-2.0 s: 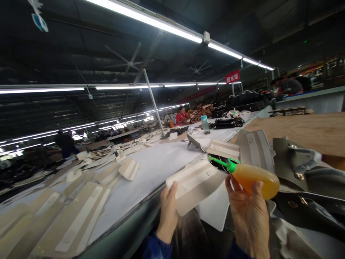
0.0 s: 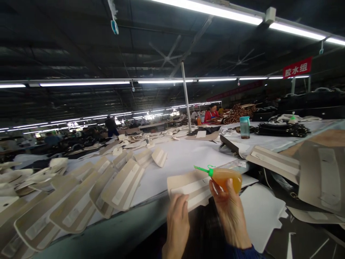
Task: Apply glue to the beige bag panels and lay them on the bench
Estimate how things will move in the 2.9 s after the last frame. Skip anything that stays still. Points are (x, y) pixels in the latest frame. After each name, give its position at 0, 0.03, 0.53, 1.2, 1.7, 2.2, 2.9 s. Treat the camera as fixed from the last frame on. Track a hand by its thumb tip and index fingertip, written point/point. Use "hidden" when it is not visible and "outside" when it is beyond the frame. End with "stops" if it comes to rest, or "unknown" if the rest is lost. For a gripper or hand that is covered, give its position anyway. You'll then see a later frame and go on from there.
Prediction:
amber glue bottle with green nozzle: (225, 179) (222, 179) (209, 180) (213, 179) (222, 194) (218, 199) (211, 208)
beige bag panel with white strips: (190, 190) (189, 190) (181, 195) (184, 198) (197, 213) (190, 218) (190, 216)
left hand: (185, 202)/(190, 197) (185, 202)/(189, 195) (164, 193)/(151, 189) (177, 190)/(180, 190) (189, 195)/(192, 193) (194, 200)/(194, 194) (190, 196)/(194, 190)
right hand: (229, 178)/(225, 174) (225, 177)/(221, 174) (212, 178)/(209, 176) (217, 178)/(210, 174) (217, 204)/(220, 180) unknown

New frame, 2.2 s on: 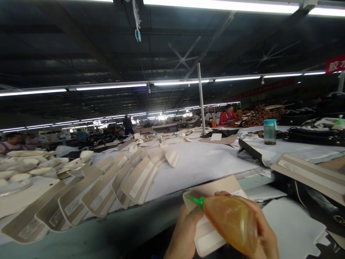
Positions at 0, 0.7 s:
amber glue bottle with green nozzle: (238, 207) (231, 215)

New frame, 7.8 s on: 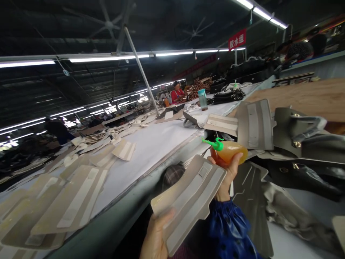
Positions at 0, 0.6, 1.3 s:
amber glue bottle with green nozzle: (230, 152) (239, 152) (240, 153)
beige bag panel with white strips: (189, 200) (209, 202) (203, 180)
left hand: (174, 205)/(169, 197) (194, 202)/(200, 200) (217, 194)/(223, 184)
right hand: (244, 152)/(220, 147) (248, 153)/(229, 145) (259, 156)/(224, 147)

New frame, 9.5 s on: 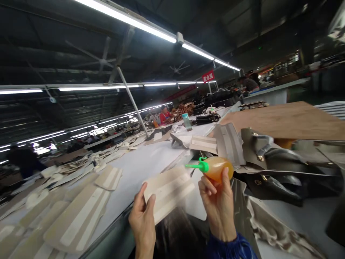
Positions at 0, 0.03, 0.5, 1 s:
amber glue bottle with green nozzle: (217, 169) (216, 169) (180, 174) (175, 176)
beige bag panel with white strips: (169, 191) (164, 193) (151, 200) (149, 200)
left hand: (153, 191)/(143, 183) (147, 195)/(136, 187) (144, 208)/(139, 201) unknown
right hand: (227, 167)/(214, 164) (225, 167)/(213, 164) (185, 169)/(180, 173) (179, 171)/(174, 176)

